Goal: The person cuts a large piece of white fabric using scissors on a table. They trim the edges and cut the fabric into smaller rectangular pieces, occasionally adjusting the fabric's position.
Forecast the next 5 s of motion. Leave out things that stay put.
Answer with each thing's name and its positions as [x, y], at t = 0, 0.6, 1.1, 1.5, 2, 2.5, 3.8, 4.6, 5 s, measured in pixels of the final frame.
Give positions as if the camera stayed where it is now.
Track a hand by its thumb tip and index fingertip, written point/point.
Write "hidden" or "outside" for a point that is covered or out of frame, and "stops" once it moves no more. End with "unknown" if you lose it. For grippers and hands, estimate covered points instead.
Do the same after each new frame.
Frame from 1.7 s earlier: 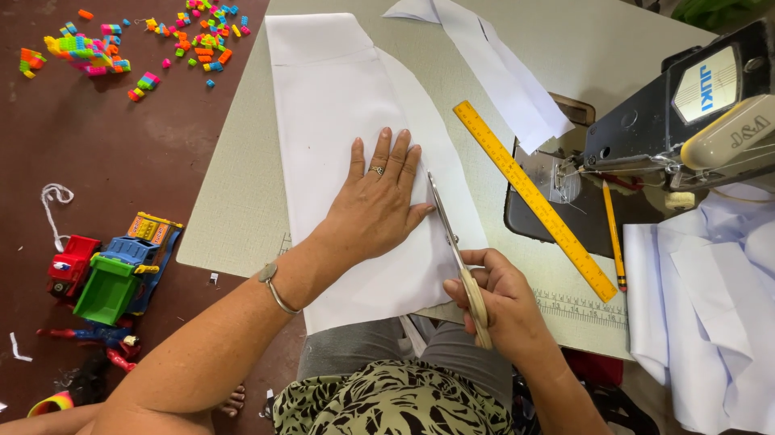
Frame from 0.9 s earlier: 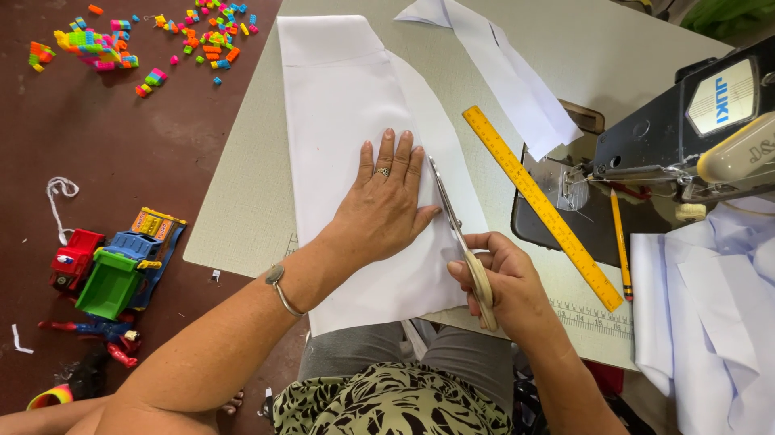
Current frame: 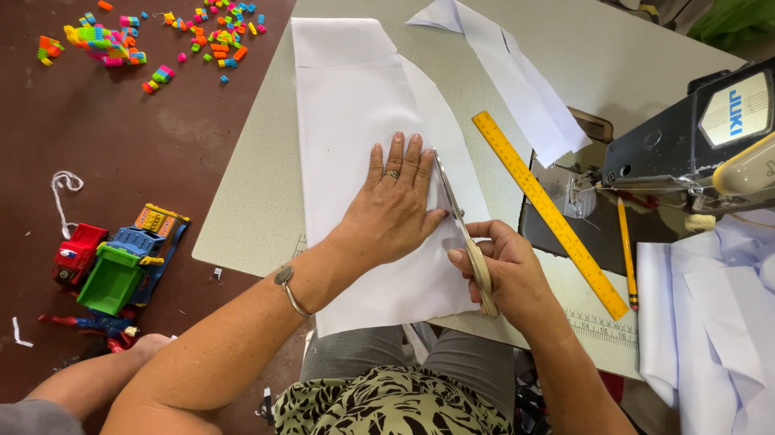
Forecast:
metal scissors with cream handles: [465, 236] [458, 215] [460, 214] [458, 216] [456, 220] [456, 222] [452, 203] [446, 185] [437, 169]
large folded white fabric: [369, 181] [369, 179] [375, 185] [375, 185] [371, 191] [373, 194] [377, 197] stops
left hand: [442, 214]/[426, 155] [443, 212]/[427, 153] [423, 141]/[408, 96] [424, 143]/[407, 96] [422, 148]/[402, 102] [420, 161]/[399, 114] stops
right hand: [450, 253]/[458, 236] [445, 231]/[451, 215] [447, 227]/[455, 214] [443, 230]/[453, 216] [443, 236]/[451, 220] [445, 239]/[451, 222] [441, 222]/[447, 203] [438, 203]/[440, 188] [428, 186]/[432, 173]

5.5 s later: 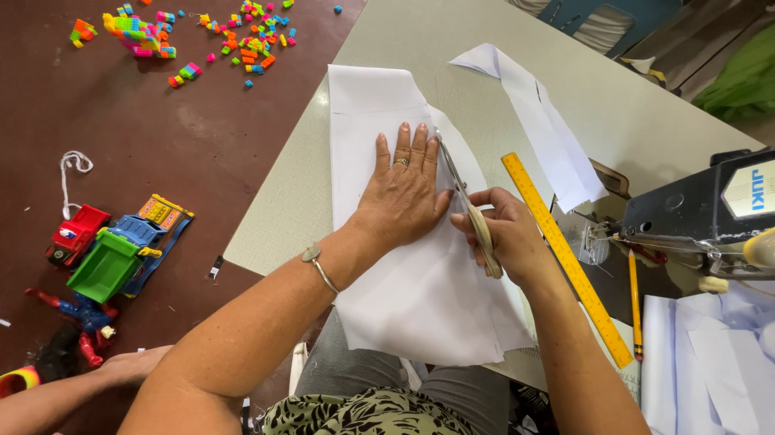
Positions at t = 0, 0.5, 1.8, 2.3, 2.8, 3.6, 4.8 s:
metal scissors with cream handles: [467, 203] [462, 191] [454, 171] [503, 224] [564, 355] [581, 332] [560, 308]
large folded white fabric: [402, 220] [398, 218] [398, 220] [409, 225] [430, 233] [430, 233] [396, 215]
long bent white fabric scrap: [540, 118] [540, 118] [540, 118] [540, 118] [547, 145] [472, 411] hidden
curved white fabric strip: [477, 179] [477, 179] [477, 179] [477, 179] [499, 184] [512, 412] hidden
left hand: [450, 192]/[432, 142] [449, 192]/[431, 141] [447, 188]/[432, 143] [459, 200]/[441, 146] [523, 104]/[540, 99] [488, 393]/[461, 363] [474, 217]/[469, 148]
right hand: [458, 221]/[462, 205] [455, 210]/[458, 195] [442, 189]/[447, 174] [486, 245]/[500, 224] [552, 394]/[562, 355] [579, 360]/[575, 327] [547, 345]/[559, 313]

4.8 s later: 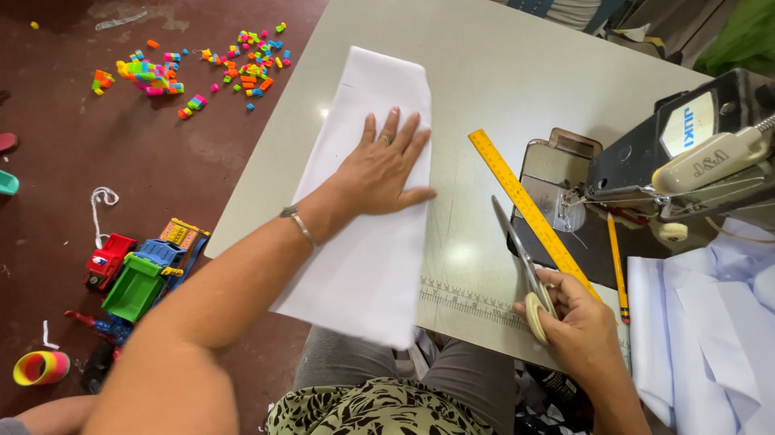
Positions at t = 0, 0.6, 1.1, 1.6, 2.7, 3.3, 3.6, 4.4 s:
metal scissors with cream handles: [529, 273] [504, 308] [548, 353] [511, 380] [527, 373] [516, 384] [539, 375] [560, 367]
large folded white fabric: [369, 203] [358, 235] [345, 238] [338, 242] [339, 242] [339, 242] [339, 243] [362, 212]
left hand: [436, 193]/[426, 130] [434, 259]/[429, 206] [447, 274]/[432, 202] [447, 289]/[434, 215] [453, 296]/[433, 214] [453, 291]/[433, 213] [447, 282]/[434, 217] [442, 319]/[453, 240]
right hand: [518, 310]/[531, 279] [498, 349]/[499, 308] [552, 389]/[544, 350] [522, 424]/[512, 380] [534, 410]/[526, 375] [535, 421]/[516, 393] [545, 427]/[534, 383] [574, 409]/[559, 365]

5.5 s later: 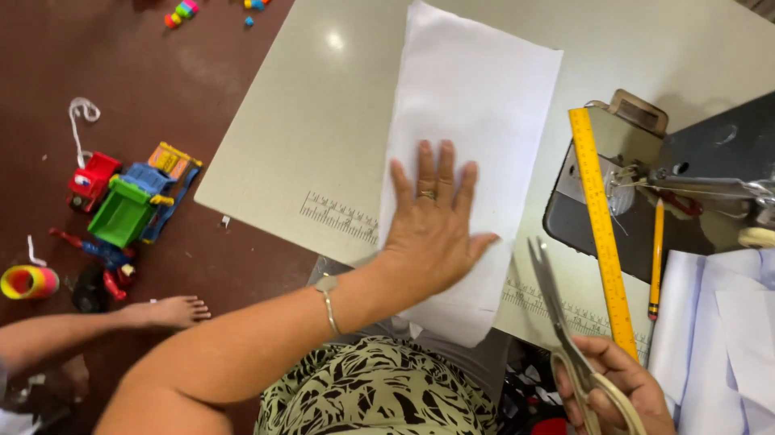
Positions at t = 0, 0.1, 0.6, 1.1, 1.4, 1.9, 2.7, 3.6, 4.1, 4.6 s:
metal scissors with cream handles: [572, 348] [569, 341] [546, 337] [555, 339] [526, 348] [478, 319] [431, 283] [426, 273] [430, 283] [426, 285]
large folded white fabric: [460, 169] [460, 174] [462, 184] [461, 177] [455, 113] [435, 97] [419, 98] [413, 98] [424, 100] [424, 99]
left hand: [501, 239]/[477, 161] [505, 255]/[478, 169] [484, 168]/[455, 94] [399, 187]/[388, 188] [391, 57]/[402, 57] [352, 219]/[354, 197] [345, 221]/[341, 217] [340, 218]/[338, 219] [347, 175]/[321, 129] [343, 192]/[298, 132]
right hand: [590, 394]/[566, 342] [590, 382]/[567, 336] [564, 378]/[541, 336] [570, 378]/[548, 336] [547, 395]/[524, 348] [489, 352]/[474, 313] [434, 313]/[423, 276] [426, 306]/[420, 269] [426, 316]/[420, 279] [424, 317]/[420, 285]

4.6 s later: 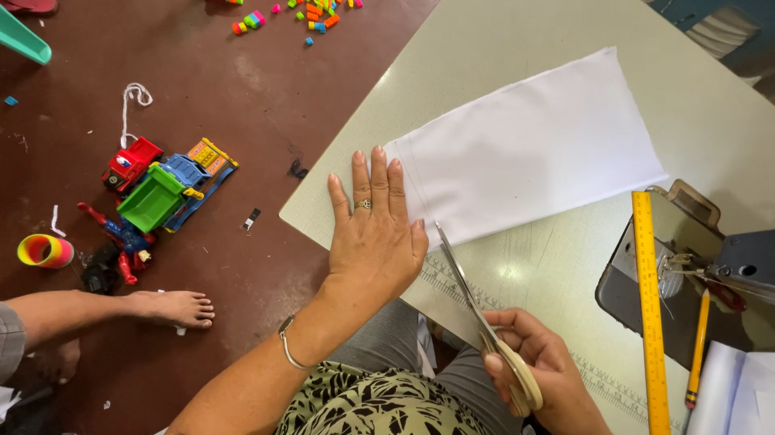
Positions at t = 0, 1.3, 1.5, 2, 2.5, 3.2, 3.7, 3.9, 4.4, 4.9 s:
metal scissors with cream handles: [487, 326] [479, 316] [477, 307] [464, 280] [467, 294] [457, 264] [458, 264] [459, 273] [448, 244] [453, 254]
right hand: [484, 358]/[478, 324] [470, 353]/[469, 312] [471, 341]/[468, 310] [460, 310]/[459, 282] [459, 325]/[460, 292] [450, 294]/[453, 268] [451, 295]/[453, 268] [453, 307]/[452, 274] [446, 273]/[448, 252] [445, 289]/[450, 259]

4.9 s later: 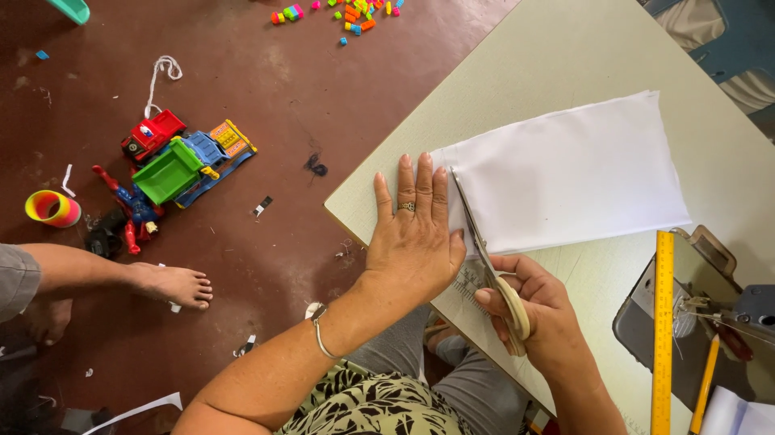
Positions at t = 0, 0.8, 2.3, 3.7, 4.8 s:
metal scissors with cream handles: [488, 266] [483, 246] [480, 232] [475, 228] [541, 333]
large folded white fabric: [559, 176] [558, 175] [556, 171] [553, 168] [588, 177]
left hand: [461, 232]/[442, 170] [458, 239]/[440, 172] [458, 239]/[439, 175] [457, 239]/[437, 172] [434, 237]/[434, 230]
right hand: [478, 297]/[483, 271] [475, 276]/[475, 249] [476, 257]/[475, 237] [465, 257]/[469, 233] [548, 362]/[538, 338]

